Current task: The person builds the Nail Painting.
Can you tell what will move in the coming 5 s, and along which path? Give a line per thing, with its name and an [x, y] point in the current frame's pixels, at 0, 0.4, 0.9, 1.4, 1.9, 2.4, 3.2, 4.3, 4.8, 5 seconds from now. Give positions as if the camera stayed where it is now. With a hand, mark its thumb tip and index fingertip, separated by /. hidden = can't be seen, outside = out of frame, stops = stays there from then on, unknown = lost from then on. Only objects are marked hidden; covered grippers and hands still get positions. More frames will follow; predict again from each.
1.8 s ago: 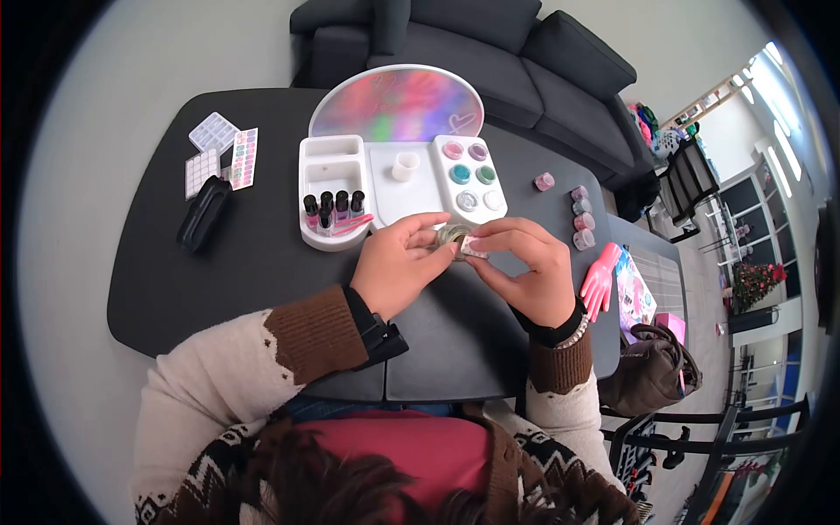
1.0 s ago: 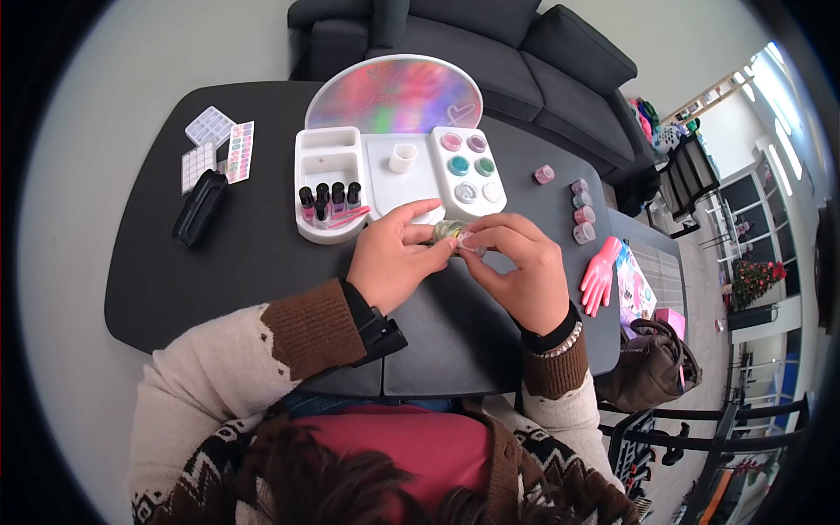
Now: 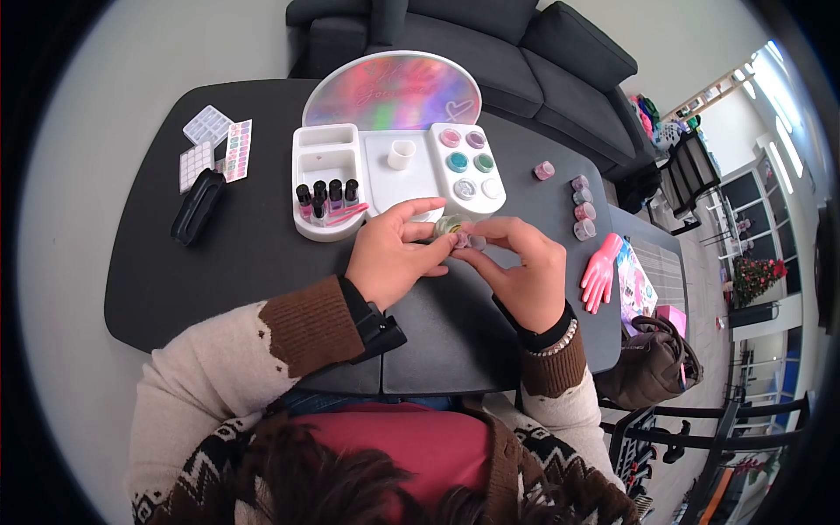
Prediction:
green patterned foil roll: [450, 230] [461, 221] [466, 221] [462, 244] [464, 244] [460, 227] [442, 269] stops
pink foil coil: [543, 169] [543, 169] [543, 169] [543, 169] [543, 169] [543, 169] [526, 171] [455, 217] [437, 216] [438, 213]
left hand: [454, 233]/[441, 199] [455, 229]/[454, 194] [454, 228]/[452, 184] [451, 228]/[457, 198] [450, 224]/[466, 206] [457, 230]/[461, 201] [440, 247]/[426, 219] [436, 217]/[444, 216] [422, 202]/[436, 205] [425, 204]/[439, 203]
right hand: [462, 248]/[471, 227] [467, 243]/[489, 212] [474, 237]/[498, 222] [477, 241]/[484, 222] [492, 233]/[484, 220] [492, 235]/[487, 217] [524, 169]/[536, 162] [519, 197]/[518, 188] [433, 262]/[435, 236] [437, 264]/[434, 248]

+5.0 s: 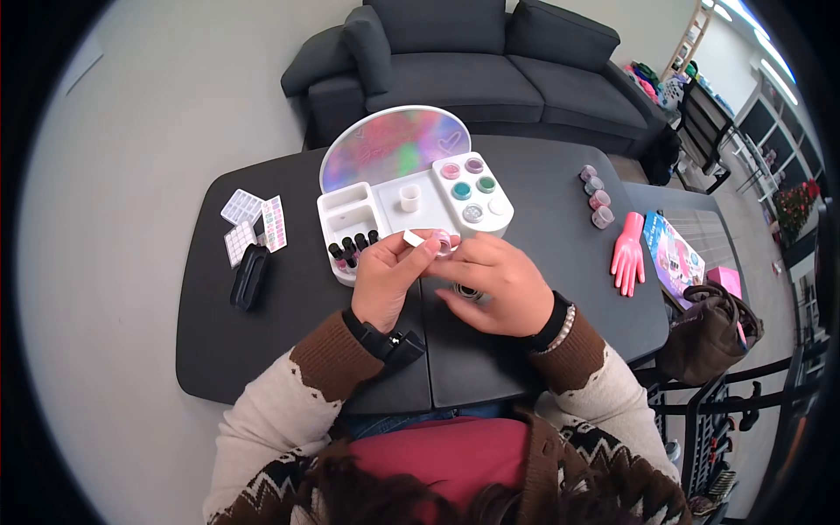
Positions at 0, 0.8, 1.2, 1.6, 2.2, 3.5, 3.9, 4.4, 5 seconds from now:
green patterned foil roll: [467, 289] [467, 289] [467, 289] [461, 294] [461, 297] [420, 238] [335, 212] [348, 223] [356, 228]
pink foil coil: [441, 243] [457, 264] [469, 280] [461, 286] [459, 294] hidden hidden hidden hidden
left hand: [430, 238]/[445, 234] [448, 251]/[463, 249] [443, 252]/[444, 243] [446, 282]/[449, 267] [446, 285]/[449, 266] [413, 243]/[411, 216] [326, 213]/[327, 189] [337, 231]/[340, 211] [345, 234]/[341, 212]
right hand: [452, 286]/[443, 272] [475, 263]/[462, 249] [481, 282]/[472, 264] [474, 287]/[465, 275] [471, 296]/[463, 282] [471, 283]/[460, 256] [476, 266]/[462, 245] [483, 256]/[474, 239] [492, 241]/[482, 225]

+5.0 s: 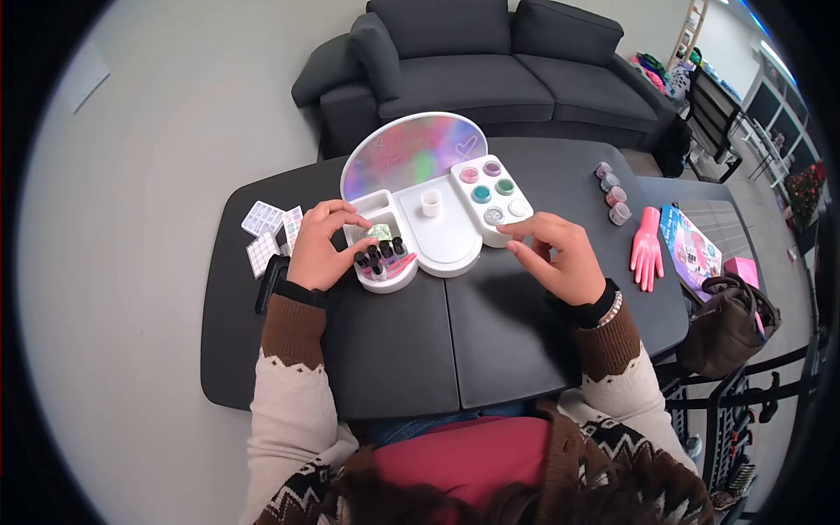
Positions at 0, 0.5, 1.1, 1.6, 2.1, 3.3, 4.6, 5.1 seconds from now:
green patterned foil roll: [379, 235] [376, 234] [370, 233] [361, 239] stops
white-pink patterned foil roll: [619, 214] [619, 214] [619, 214] [619, 214] [620, 213] [489, 247] [504, 263] [480, 260]
rose patterned foil coil: [616, 197] [616, 197] [616, 197] [616, 197] [616, 197] [616, 197] [615, 193] [498, 258]
left hand: [368, 241]/[363, 219] [364, 241]/[370, 211] [361, 235]/[376, 220] [346, 241]/[375, 229] [346, 196]/[385, 189] [483, 235]/[485, 232] [495, 260]/[490, 248] [481, 260]/[478, 244]
right hand: [515, 243]/[504, 228] [575, 196]/[572, 185] [572, 202]/[567, 188] [573, 202]/[569, 188] [627, 192]/[630, 184] [505, 261]/[509, 247] [606, 192]/[615, 180] [506, 264]/[493, 249]

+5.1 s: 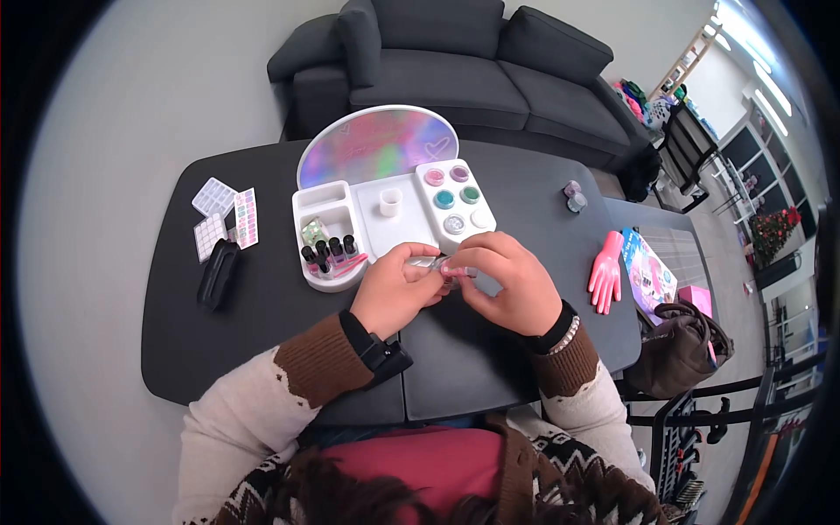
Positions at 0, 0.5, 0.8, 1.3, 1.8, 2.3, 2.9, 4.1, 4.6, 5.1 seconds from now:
white-pink patterned foil roll: [436, 266] [440, 272] [439, 266] [457, 260] [459, 281] [464, 282] [460, 271] [436, 269] [446, 265] [456, 276]
gray-blue foil coil: [576, 202] [576, 202] [576, 202] [576, 202] [576, 202] [576, 202] [578, 193] [452, 277] [457, 266] hidden
left hand: [439, 269]/[436, 251] [440, 266]/[439, 254] [443, 260]/[439, 250] [441, 259]/[432, 236] [452, 272]/[422, 235] [460, 291]/[454, 248] [447, 268]/[438, 264] [433, 253]/[436, 248] [439, 255]/[440, 246] [449, 268]/[453, 254]
right hand: [466, 277]/[455, 261] [466, 276]/[459, 259] [461, 276]/[457, 260] [466, 260]/[472, 228] [460, 293]/[459, 249] [477, 267]/[473, 235] [556, 183]/[563, 173] [456, 280]/[448, 259] [467, 264]/[468, 243] [568, 181]/[566, 171]

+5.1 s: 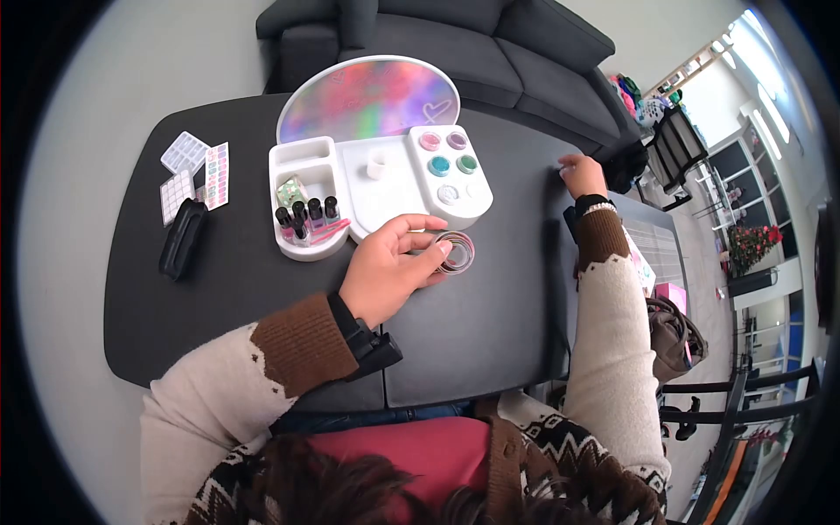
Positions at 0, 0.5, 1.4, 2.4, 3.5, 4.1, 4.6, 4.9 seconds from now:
white-pink patterned foil roll: [453, 252] [442, 239] [433, 248] [433, 257] [434, 265] [435, 268] [446, 257] [435, 249]
purple foil coil: [564, 171] [449, 246] [442, 256] [446, 263] [448, 272] [457, 275] [452, 258] [438, 248]
left hand: [443, 242]/[447, 227] [437, 235]/[431, 212] [431, 244]/[405, 209] [436, 256]/[406, 215] [435, 263]/[406, 224] [434, 268]/[406, 228] [438, 248]/[409, 222] [427, 229]/[402, 206]
right hand: [565, 163]/[564, 153] [464, 252]/[460, 240] [457, 269]/[450, 260] [450, 283]/[450, 275] [454, 290]/[460, 286] [460, 284]/[463, 279] [454, 270]/[456, 220] [458, 262]/[450, 223]

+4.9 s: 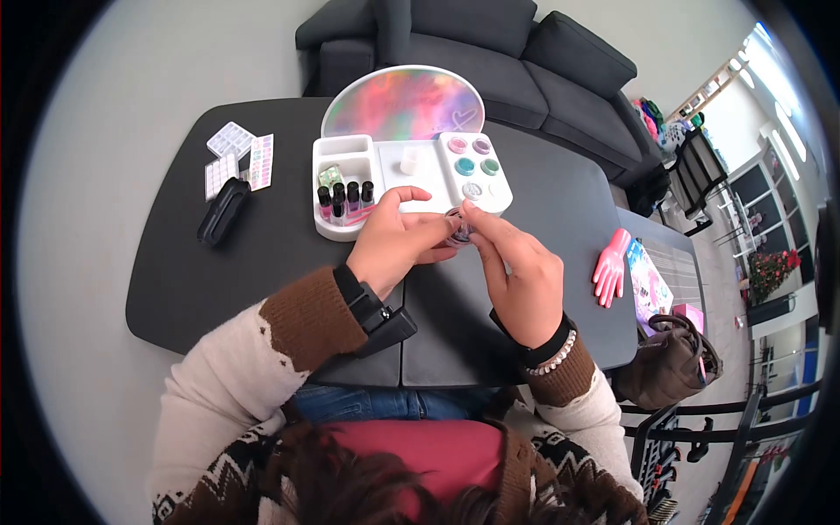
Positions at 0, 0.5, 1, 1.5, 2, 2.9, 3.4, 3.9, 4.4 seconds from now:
white-pink patterned foil roll: [458, 227] [463, 221] [461, 227] [462, 222] [398, 155] [361, 166] stops
left hand: [451, 212]/[430, 195] [453, 222]/[424, 177] [453, 226]/[424, 180] [465, 234]/[435, 174] [327, 167]/[325, 136] [324, 176]/[332, 154] [294, 141]/[296, 126] [255, 133]/[253, 122] [216, 181]/[213, 157]
right hand: [478, 240]/[472, 200] [467, 241]/[496, 181] [466, 240]/[488, 189] [472, 225]/[477, 182] [405, 156]/[399, 129] [365, 171]/[359, 151] [363, 146]/[354, 141] [372, 136]/[374, 143] [382, 146]/[363, 141]

